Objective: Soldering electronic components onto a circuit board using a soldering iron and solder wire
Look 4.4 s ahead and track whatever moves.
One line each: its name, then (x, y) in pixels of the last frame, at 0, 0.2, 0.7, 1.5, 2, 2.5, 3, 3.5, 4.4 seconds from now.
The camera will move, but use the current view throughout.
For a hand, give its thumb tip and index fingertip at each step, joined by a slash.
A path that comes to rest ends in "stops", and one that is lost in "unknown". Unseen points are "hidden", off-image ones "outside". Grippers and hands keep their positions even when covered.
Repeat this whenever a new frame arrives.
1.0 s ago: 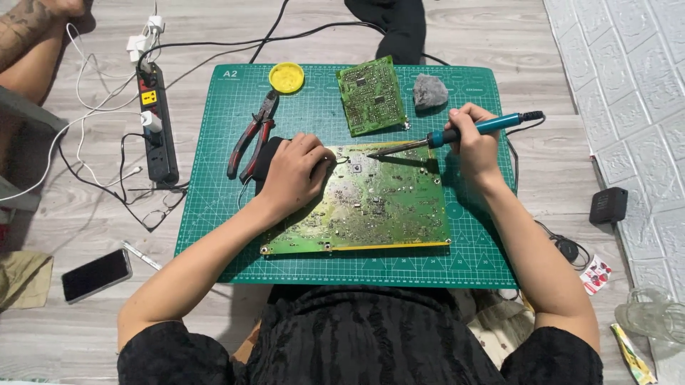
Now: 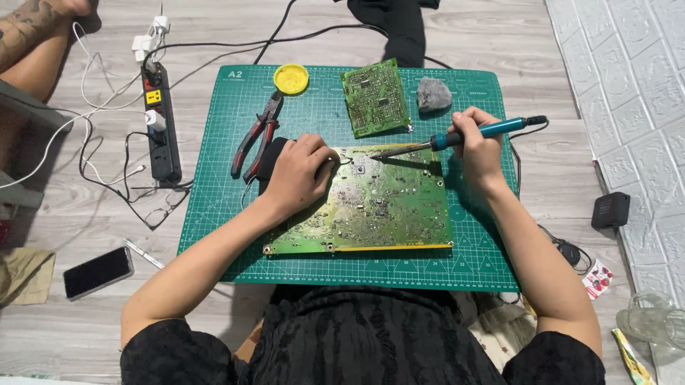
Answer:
teal-handled soldering iron: (454, 138) (454, 140) (451, 140) (449, 134) (453, 128) (469, 124) stops
right hand: (457, 112)/(455, 131) (456, 113)/(453, 132) (454, 113)/(451, 131) (451, 107)/(450, 124) (460, 105)/(459, 114) (475, 102)/(475, 109) stops

